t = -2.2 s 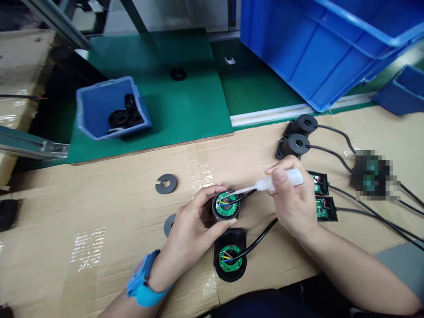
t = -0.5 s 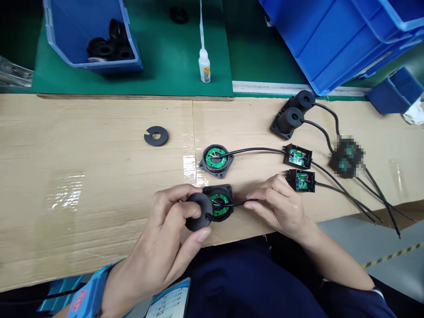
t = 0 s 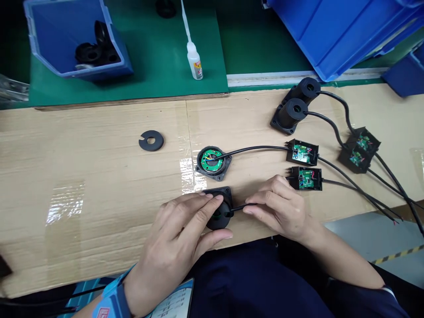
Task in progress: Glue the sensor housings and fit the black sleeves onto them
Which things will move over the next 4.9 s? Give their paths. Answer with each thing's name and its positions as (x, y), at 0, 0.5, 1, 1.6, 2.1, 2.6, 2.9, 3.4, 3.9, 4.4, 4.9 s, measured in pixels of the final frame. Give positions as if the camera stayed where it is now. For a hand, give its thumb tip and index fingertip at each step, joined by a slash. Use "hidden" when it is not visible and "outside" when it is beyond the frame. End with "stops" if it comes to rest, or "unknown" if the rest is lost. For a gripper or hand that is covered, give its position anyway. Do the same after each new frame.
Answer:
black sensor housing with cable: (213, 163) (213, 163) (213, 163) (213, 163) (212, 166) (210, 171) (210, 170) (208, 170) (208, 170) (211, 170) (212, 168)
black slotted ring cap: (217, 213) (219, 210) (217, 214) (211, 205) (213, 211) stops
black slotted ring cap: (151, 140) (151, 140) (151, 140) (151, 140) (151, 140) (151, 140) (151, 140) (151, 140) (151, 146) (208, 161) (208, 158)
left hand: (227, 230)/(221, 197) (222, 226)/(224, 198) (219, 231)/(221, 201) (210, 218)/(226, 205) (210, 177)/(215, 150) (208, 181)/(214, 166) (210, 183)/(215, 166) (151, 142)/(127, 125) (160, 148)/(160, 138) (209, 179)/(214, 144) (209, 161)/(225, 158)

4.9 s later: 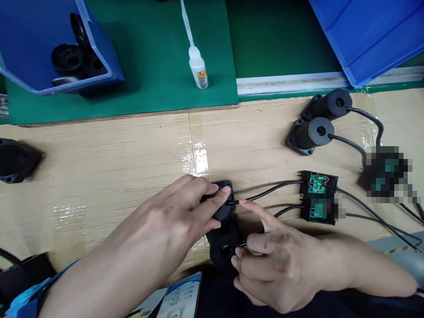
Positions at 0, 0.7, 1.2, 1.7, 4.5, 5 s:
black sensor housing with cable: (225, 245) (221, 249) (224, 254) hidden hidden hidden
black slotted ring cap: (225, 251) (223, 257) (225, 260) hidden hidden hidden
black slotted ring cap: (219, 203) (219, 207) (219, 213) (219, 209) hidden hidden
left hand: (222, 218)/(239, 205) (213, 207)/(234, 191) (218, 206)/(235, 196) unknown
right hand: (239, 276)/(243, 272) (224, 264)/(225, 221) (252, 230)/(226, 218) (255, 230)/(235, 220) unknown

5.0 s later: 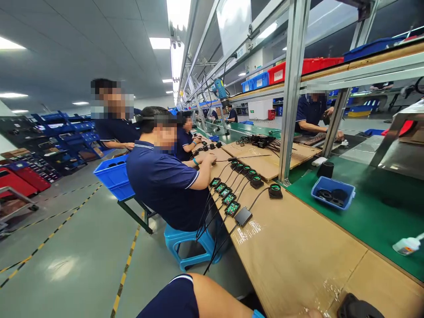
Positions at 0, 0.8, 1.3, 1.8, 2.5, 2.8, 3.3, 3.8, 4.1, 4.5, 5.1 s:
black sensor housing with cable: hidden outside (375, 317) (376, 317) outside outside outside (370, 314) (375, 316) (384, 316) outside
black slotted ring cap: hidden outside (384, 317) outside outside (375, 316) (368, 317) (377, 312) (383, 316) (395, 317) (376, 317)

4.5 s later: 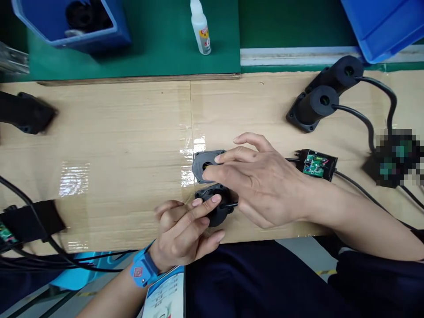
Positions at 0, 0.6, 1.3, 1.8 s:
left hand: (218, 222)/(207, 230) (205, 181)/(217, 176) (216, 184)/(206, 174) (219, 237)/(201, 217)
right hand: (242, 189)/(208, 178) (243, 161)/(243, 161) (245, 163)/(243, 170) (246, 162)/(246, 171)

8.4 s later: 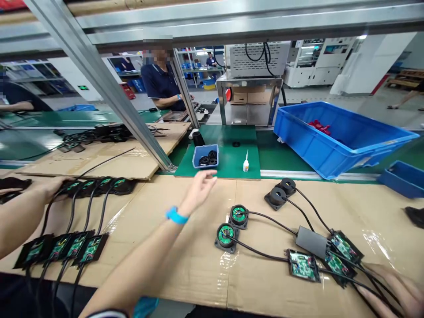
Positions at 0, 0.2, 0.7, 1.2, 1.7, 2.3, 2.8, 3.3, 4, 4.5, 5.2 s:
white glue bottle: (246, 165) (246, 165) (246, 165) (244, 166) (267, 184) (315, 237) (318, 225) (281, 215) (272, 241) stops
black sensor housing with cable: (226, 237) (226, 237) (226, 237) (226, 237) (226, 237) (226, 237) (240, 244) (235, 258) (235, 267) stops
black slotted ring cap: hidden hidden hidden (210, 215) (201, 210) (214, 212) (215, 216) stops
black slotted ring cap: hidden hidden hidden (213, 214) (225, 224) stops
left hand: (219, 178)/(217, 173) (216, 150)/(212, 146) (218, 151)/(214, 150) (215, 218)/(214, 217) (205, 207)/(203, 210) (225, 226)/(230, 211) (245, 255)/(239, 234) (237, 261)/(233, 247) (237, 266)/(235, 246) stops

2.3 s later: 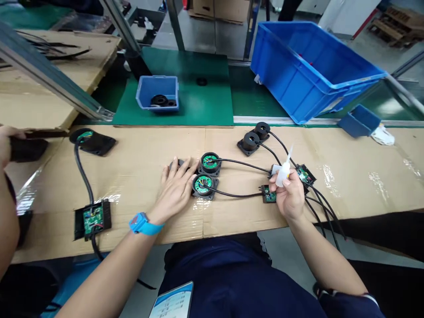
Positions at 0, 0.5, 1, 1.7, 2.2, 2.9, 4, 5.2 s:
white glue bottle: (284, 173) (289, 161) (253, 153) (241, 179) (239, 179) (240, 178) (244, 170) (233, 174)
black sensor housing with cable: (204, 185) (210, 191) (205, 204) (206, 211) (206, 210) (207, 211) (207, 209) (210, 209)
left hand: (193, 177)/(199, 162) (216, 199)/(208, 182) (207, 205)/(200, 193) (208, 209)/(202, 192) (206, 209)/(203, 192) (206, 208)/(203, 194) (208, 209)/(203, 195) (217, 213)/(207, 194)
right hand: (282, 178)/(282, 175) (299, 153)/(279, 159) (256, 143)/(254, 153) (237, 186)/(237, 181) (233, 188)/(236, 181) (232, 186)/(236, 182) (240, 169)/(242, 176) (224, 167)/(231, 177)

